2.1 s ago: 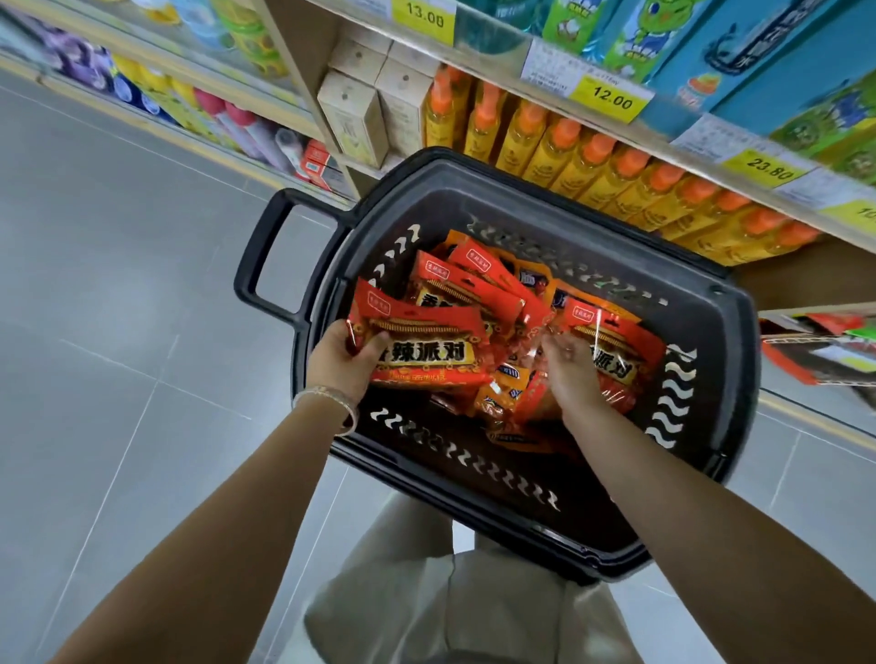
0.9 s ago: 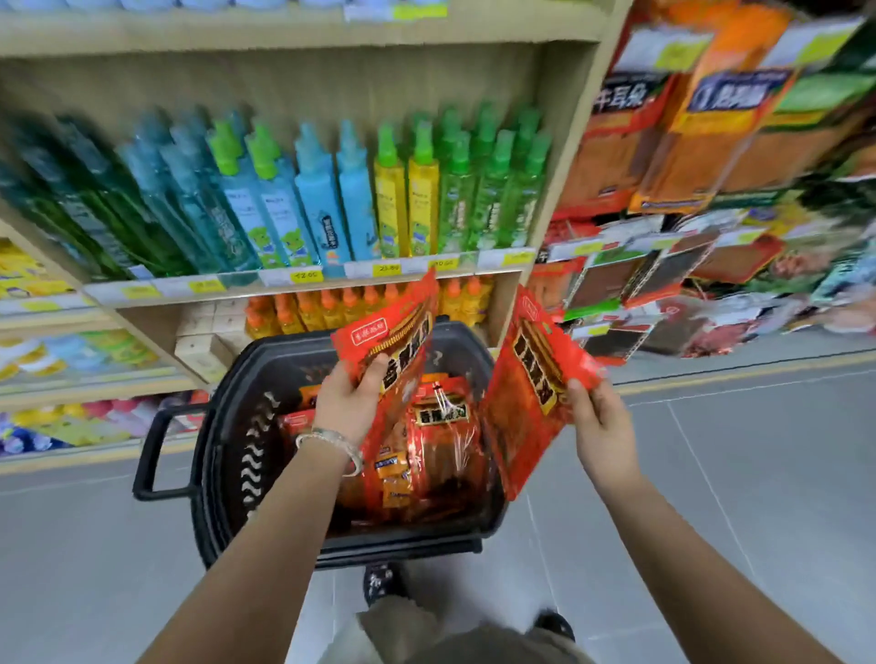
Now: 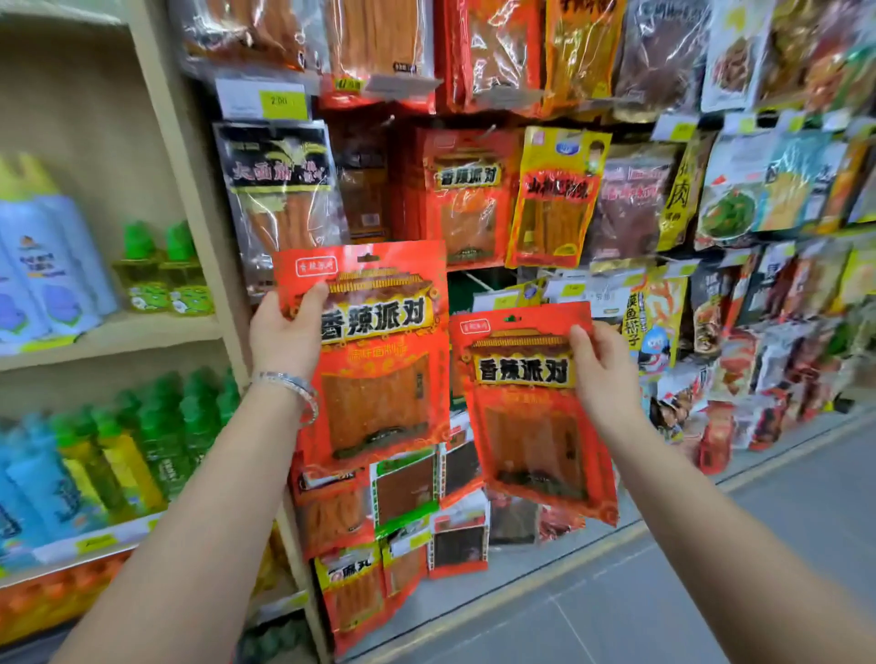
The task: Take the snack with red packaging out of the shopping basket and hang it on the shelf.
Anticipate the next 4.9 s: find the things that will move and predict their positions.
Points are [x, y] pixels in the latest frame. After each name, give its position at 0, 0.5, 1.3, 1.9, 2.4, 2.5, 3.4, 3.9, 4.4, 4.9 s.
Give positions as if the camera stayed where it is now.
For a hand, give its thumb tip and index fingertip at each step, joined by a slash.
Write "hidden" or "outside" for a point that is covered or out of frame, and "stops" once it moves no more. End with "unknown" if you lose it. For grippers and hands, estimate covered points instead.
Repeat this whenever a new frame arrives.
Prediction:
red snack packet: [372, 353] [409, 259] [454, 228] [497, 222] [506, 200] [503, 198] [470, 205] [478, 198] hidden hidden
red snack packet: [534, 411] [525, 249] [501, 211] hidden hidden hidden hidden hidden hidden hidden
left hand: [320, 280]/[317, 292] [370, 190]/[370, 200] [431, 162]/[417, 173] [461, 160]/[435, 134] [497, 148]/[476, 86] [497, 145]/[482, 85] [468, 259]/[456, 231] [471, 266]/[476, 260] outside/[445, 650] outside
right hand: [572, 327]/[574, 354] [558, 182]/[551, 193] [519, 152]/[525, 161] [523, 140]/[516, 150] [529, 116]/[527, 131] [527, 118]/[527, 135] [493, 246]/[485, 206] [495, 271]/[492, 265] [542, 619]/[536, 607] outside

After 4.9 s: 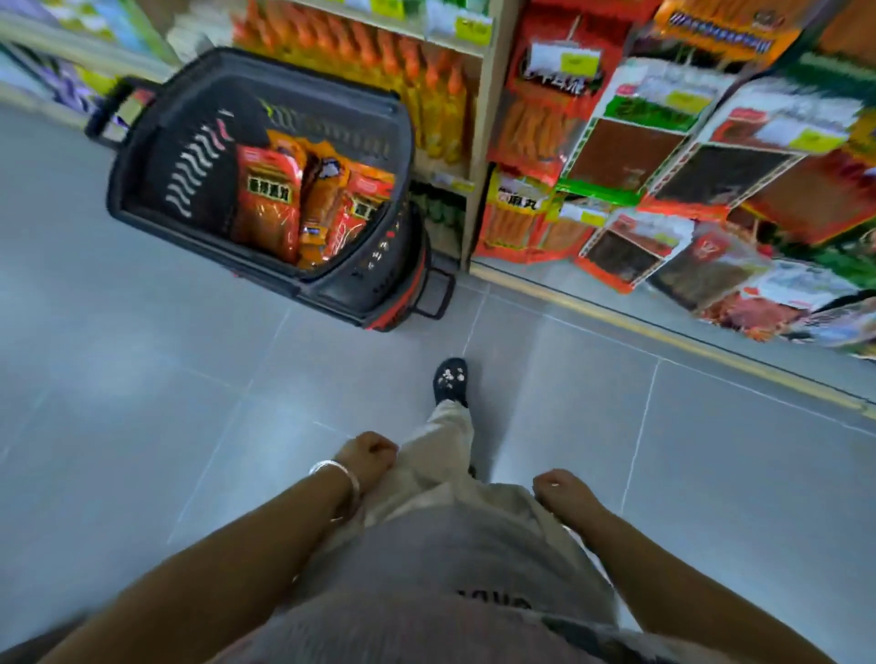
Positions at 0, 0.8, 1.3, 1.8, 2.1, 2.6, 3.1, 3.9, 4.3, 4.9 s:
red snack packet: [268, 200] [268, 200] [268, 200] [283, 203] [300, 212] [277, 203] [278, 210] [226, 103] [345, 53] outside
red snack packet: [356, 216] [356, 216] [356, 216] [356, 216] [356, 216] [369, 233] [360, 239] [322, 146] [440, 177] outside
left hand: [392, 451]/[397, 451] [164, 298]/[178, 295] [180, 168]/[188, 166] [210, 172]/[209, 168] [245, 162]/[246, 168] [240, 171]/[236, 178] [243, 179]/[237, 186] [156, 68]/[164, 71] outside unknown
right hand: [540, 490]/[543, 497] [274, 255]/[266, 254] [290, 182]/[307, 188] [306, 165]/[322, 178] [329, 167]/[338, 182] [348, 235]/[369, 232] [360, 229]/[393, 240] [329, 161]/[344, 172] [515, 167]/[491, 177] unknown

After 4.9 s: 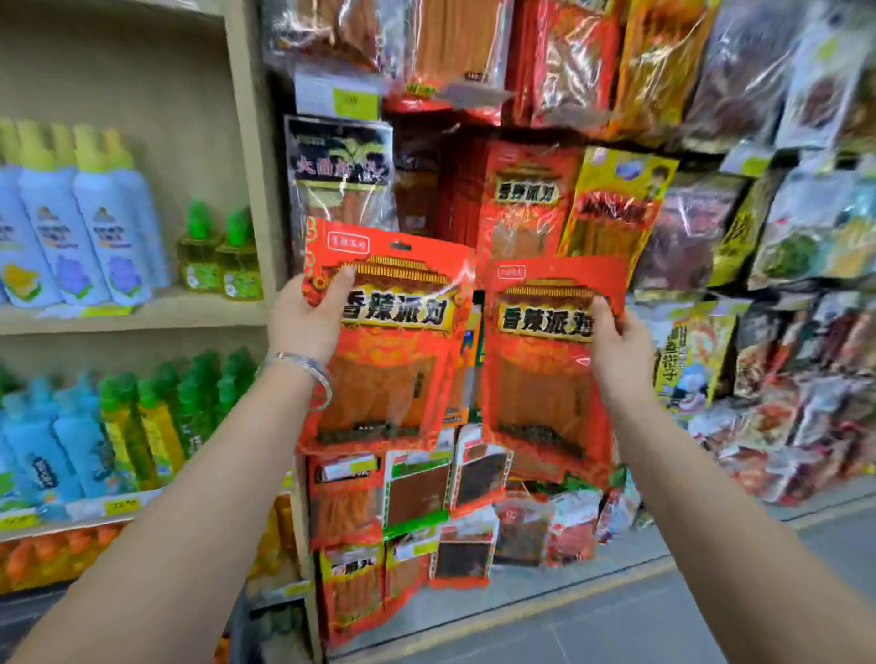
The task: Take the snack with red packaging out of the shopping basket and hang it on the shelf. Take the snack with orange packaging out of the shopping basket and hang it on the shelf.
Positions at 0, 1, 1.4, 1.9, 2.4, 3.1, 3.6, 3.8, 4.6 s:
red snack packet: [383, 340] [470, 231] [490, 228] [502, 228] [556, 228] [541, 218] [527, 214] [532, 215] hidden
red snack packet: [550, 367] [547, 223] [559, 232] [556, 228] hidden hidden hidden hidden hidden
left hand: [347, 264]/[339, 299] [440, 162]/[442, 181] [461, 163]/[462, 183] [471, 162]/[471, 182] [519, 171]/[498, 135] [529, 202]/[524, 159] [502, 280]/[493, 251] [508, 284]/[507, 272] outside
right hand: [597, 299]/[581, 314] [572, 171]/[574, 179] [581, 176]/[579, 191] [575, 178]/[590, 174] [587, 154]/[585, 153] [569, 184]/[598, 163] [543, 268]/[548, 245] [542, 292]/[545, 283] outside

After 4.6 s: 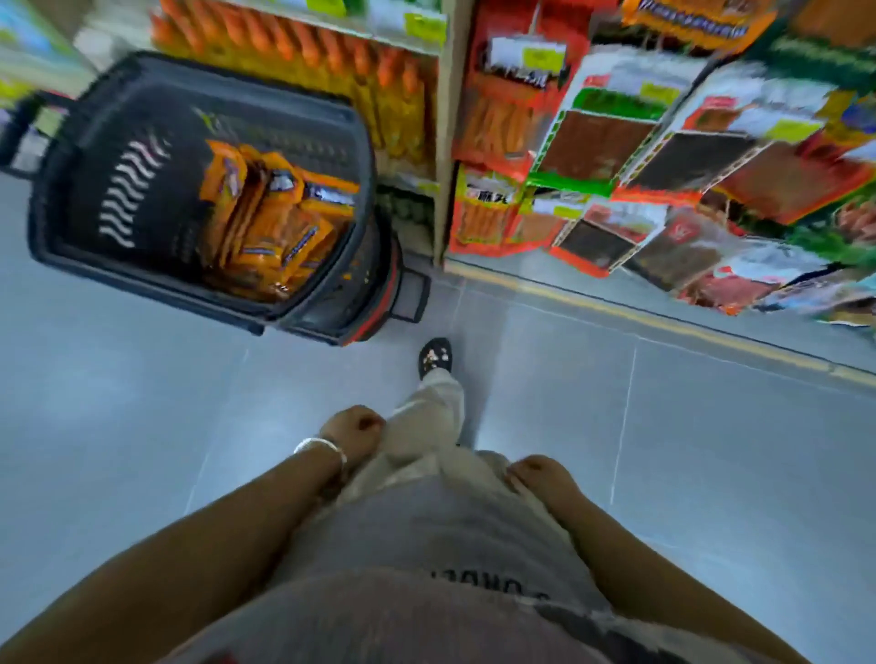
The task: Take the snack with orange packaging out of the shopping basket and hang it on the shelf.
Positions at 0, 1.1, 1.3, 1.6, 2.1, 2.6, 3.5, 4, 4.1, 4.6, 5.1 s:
orange snack packet: hidden [263, 208] [263, 208] [261, 213] [239, 197] [183, 207] [165, 144] outside outside hidden hidden
orange snack packet: [326, 205] [326, 205] [326, 205] [326, 205] [326, 205] [322, 210] [293, 202] [471, 104] [583, 85] outside hidden
left hand: [380, 427]/[381, 426] [173, 223]/[191, 226] [199, 233]/[207, 230] [201, 237]/[210, 234] [216, 190]/[228, 217] [174, 214]/[170, 215] [164, 146]/[165, 148] outside/[259, 8] outside unknown
right hand: [511, 467]/[510, 482] [278, 226]/[282, 231] [287, 224]/[301, 232] [280, 219]/[282, 225] [280, 210]/[276, 209] [310, 228]/[319, 235] [296, 216]/[305, 213] [486, 147]/[489, 142] [596, 103]/[605, 109] unknown

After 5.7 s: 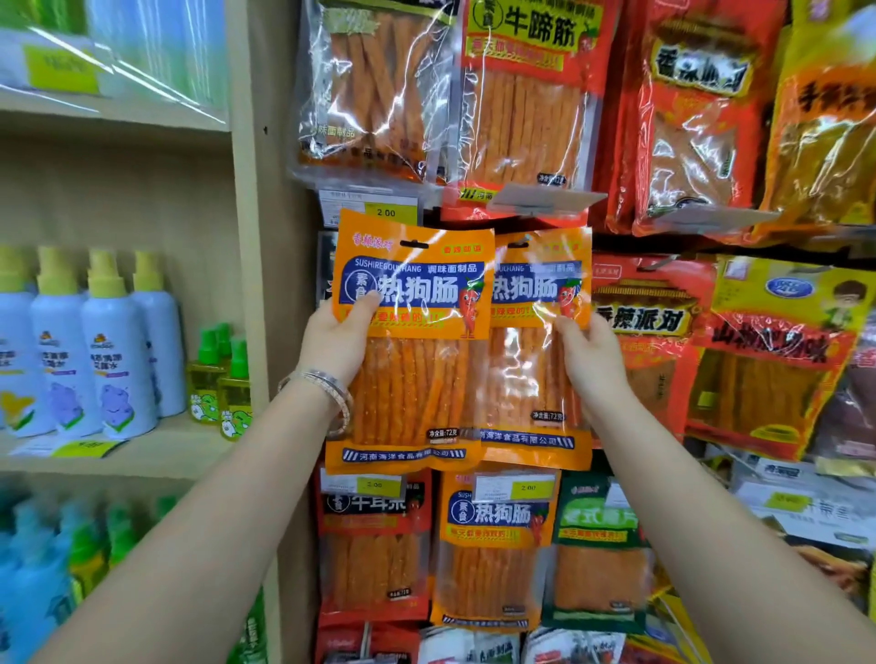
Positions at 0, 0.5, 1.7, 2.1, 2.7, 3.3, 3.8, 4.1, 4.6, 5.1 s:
orange snack packet: [408, 342] [434, 352] [528, 338] [515, 328] [488, 315] [487, 316] hidden hidden hidden hidden
orange snack packet: [528, 348] [531, 314] hidden hidden hidden hidden hidden hidden hidden hidden
left hand: [368, 281]/[370, 296] [397, 293]/[400, 307] [508, 281]/[488, 191] [507, 356]/[493, 274] [498, 382]/[481, 318] [482, 420]/[493, 407] outside outside outside outside
right hand: [559, 313]/[551, 320] [534, 324]/[561, 315] [576, 243]/[570, 262] [561, 273]/[580, 262] [530, 322]/[514, 289] [519, 393]/[513, 373] outside outside outside outside

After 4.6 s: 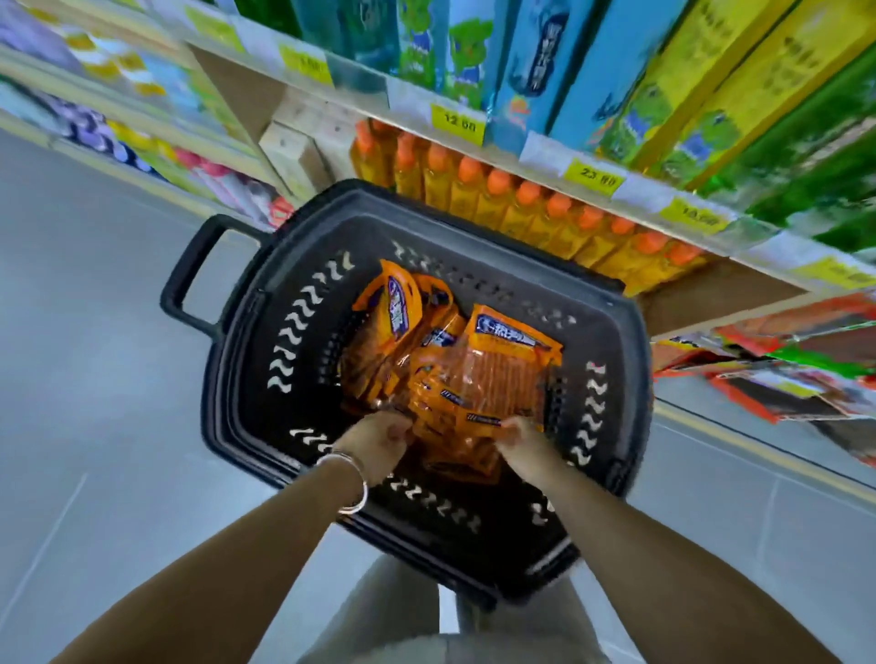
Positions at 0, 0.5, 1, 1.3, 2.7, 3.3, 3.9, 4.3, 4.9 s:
orange snack packet: [500, 372] [500, 379] [443, 381] [400, 371] [728, 463] hidden hidden hidden hidden
orange snack packet: hidden hidden [525, 363] [484, 369] outside hidden hidden hidden hidden
left hand: [401, 438]/[409, 432] [404, 408]/[407, 401] [418, 379]/[416, 390] [385, 365]/[382, 381] [676, 452]/[667, 494] unknown
right hand: [494, 436]/[497, 437] [490, 388]/[533, 407] [457, 409]/[463, 398] [497, 389]/[509, 390] outside unknown

